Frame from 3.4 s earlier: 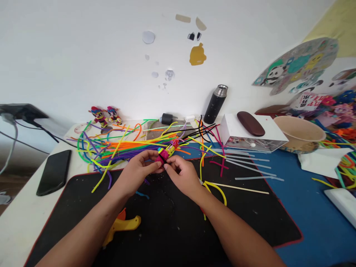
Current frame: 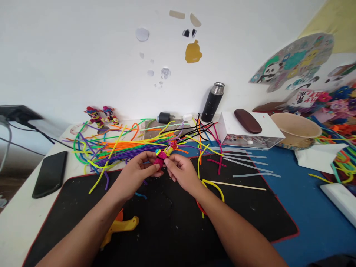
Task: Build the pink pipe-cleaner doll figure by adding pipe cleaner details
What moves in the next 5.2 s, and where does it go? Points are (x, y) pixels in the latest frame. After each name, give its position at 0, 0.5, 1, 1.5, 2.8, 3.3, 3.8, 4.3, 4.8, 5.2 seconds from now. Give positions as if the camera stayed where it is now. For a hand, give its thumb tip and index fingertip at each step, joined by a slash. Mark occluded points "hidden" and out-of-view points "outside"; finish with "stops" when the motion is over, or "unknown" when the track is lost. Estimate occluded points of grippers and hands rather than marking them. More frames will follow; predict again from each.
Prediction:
right hand: (164, 159)/(166, 167) (163, 160)/(166, 166) (163, 161)/(164, 165) (161, 165)/(163, 166) (164, 159)/(164, 165) (161, 162)/(163, 169) (161, 162)/(162, 170) (161, 165)/(162, 173) (162, 166)/(164, 177) (164, 165)/(165, 175)

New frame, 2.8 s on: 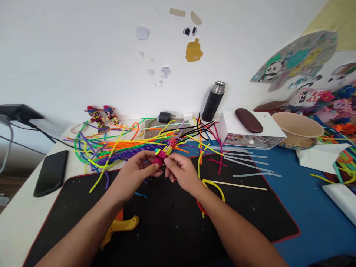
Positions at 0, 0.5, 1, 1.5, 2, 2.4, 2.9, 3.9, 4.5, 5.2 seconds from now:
right hand: (164, 158)/(164, 165) (162, 161)/(163, 168) (161, 162)/(162, 169) (162, 164)/(162, 172) (162, 166)/(164, 176) (164, 165)/(165, 174) (167, 159)/(169, 171) (168, 156)/(163, 166) (162, 164)/(163, 162) (165, 162)/(165, 161)

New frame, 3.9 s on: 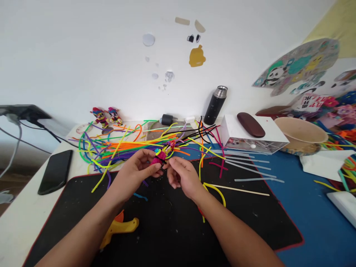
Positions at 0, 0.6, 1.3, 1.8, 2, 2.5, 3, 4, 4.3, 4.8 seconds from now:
left hand: (163, 163)/(156, 158) (163, 162)/(157, 157) (165, 164)/(158, 159) (165, 165)/(158, 159) (167, 166)/(159, 161) (168, 172)/(159, 163) (167, 174)/(163, 165) (165, 169)/(166, 161) (165, 170)/(168, 162) (157, 164)/(155, 150)
right hand: (170, 158)/(165, 168) (164, 166)/(165, 164) (166, 164)/(166, 162) (166, 167)/(166, 167) (167, 167)/(167, 168) (168, 161)/(171, 165) (169, 164)/(171, 164) (170, 159)/(169, 162) (170, 159)/(166, 161) (169, 162)/(167, 164)

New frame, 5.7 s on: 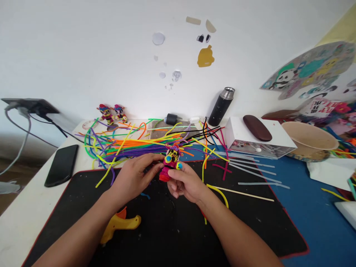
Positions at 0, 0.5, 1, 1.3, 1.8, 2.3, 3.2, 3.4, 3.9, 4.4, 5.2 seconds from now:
pink pipe-cleaner doll: (170, 162) (172, 159) (172, 157) (171, 154) stops
left hand: (162, 163)/(166, 159) (162, 164)/(168, 156) (168, 169)/(168, 165) (172, 169)/(169, 165) (171, 165)/(167, 165) (174, 168)/(170, 171) (172, 169)/(170, 169) (173, 170)/(170, 169) (174, 170)/(170, 170) (174, 171)/(168, 170) (173, 169)/(170, 168)
right hand: (167, 170)/(165, 169) (168, 167)/(164, 166) (167, 167)/(164, 162) (167, 164)/(167, 162) (174, 158)/(172, 163) (173, 160)/(171, 163) (172, 164)/(170, 166) (172, 164)/(170, 167) (173, 164)/(171, 169) (173, 163)/(170, 170) (173, 159)/(170, 168)

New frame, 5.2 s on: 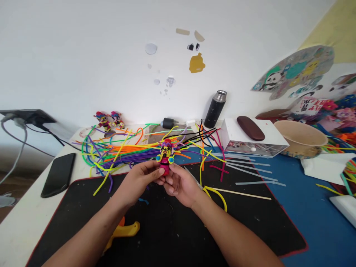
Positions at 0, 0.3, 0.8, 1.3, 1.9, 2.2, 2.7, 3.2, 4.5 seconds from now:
left hand: (169, 172)/(167, 171) (172, 173)/(166, 174) (170, 170)/(165, 169) (165, 169)/(162, 166) (159, 162)/(162, 166) (161, 164)/(164, 169) (166, 169)/(168, 176) (163, 167)/(168, 171) (166, 166)/(162, 166)
right hand: (169, 162)/(167, 172) (167, 164)/(167, 171) (166, 166)/(166, 170) (166, 166)/(165, 168) (172, 161)/(172, 166) (173, 160)/(174, 168) (174, 160)/(174, 171) (172, 161)/(173, 170) (172, 159)/(170, 168)

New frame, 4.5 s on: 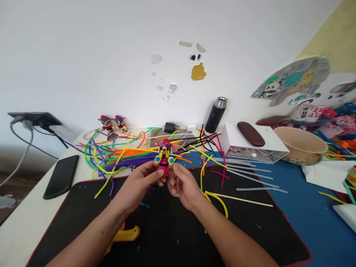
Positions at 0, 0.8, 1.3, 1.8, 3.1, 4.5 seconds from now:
pink pipe-cleaner doll: (165, 156) (166, 158) (168, 158) (169, 159) (167, 159) (173, 187)
left hand: (167, 170)/(164, 169) (172, 175)/(168, 172) (171, 175)/(165, 173) (172, 176)/(166, 175) (170, 175)/(163, 175) (168, 193)/(164, 191)
right hand: (174, 163)/(171, 171) (169, 168)/(169, 172) (168, 170)/(168, 174) (169, 170)/(169, 175) (167, 170)/(168, 174) (183, 159)/(186, 167)

